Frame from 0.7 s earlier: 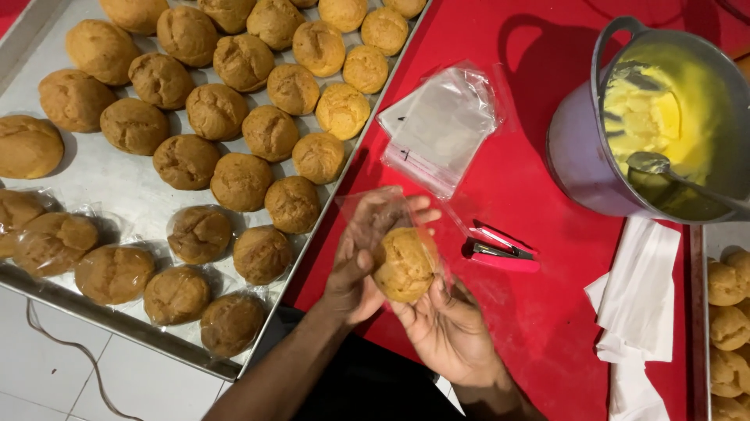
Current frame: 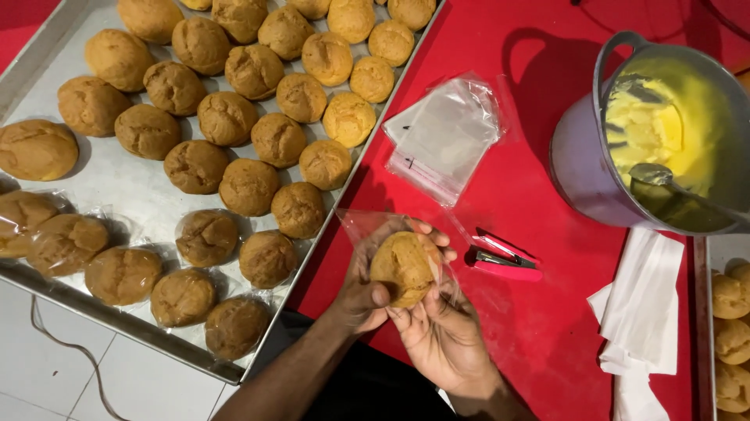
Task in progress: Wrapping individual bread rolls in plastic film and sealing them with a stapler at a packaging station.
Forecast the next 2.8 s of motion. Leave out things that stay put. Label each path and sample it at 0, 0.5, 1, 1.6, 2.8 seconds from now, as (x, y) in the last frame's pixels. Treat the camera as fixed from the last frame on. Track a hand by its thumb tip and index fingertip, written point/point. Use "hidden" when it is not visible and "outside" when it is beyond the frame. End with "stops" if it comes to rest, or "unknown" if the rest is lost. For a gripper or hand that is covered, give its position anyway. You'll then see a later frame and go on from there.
left hand: (382, 295)/(424, 232) (377, 301)/(429, 229) (356, 300)/(416, 209) (372, 296)/(402, 226) (363, 227)/(384, 225)
right hand: (427, 294)/(416, 245) (424, 289)/(417, 251) (429, 288)/(418, 246) (422, 294)/(417, 235) (428, 289)/(400, 231)

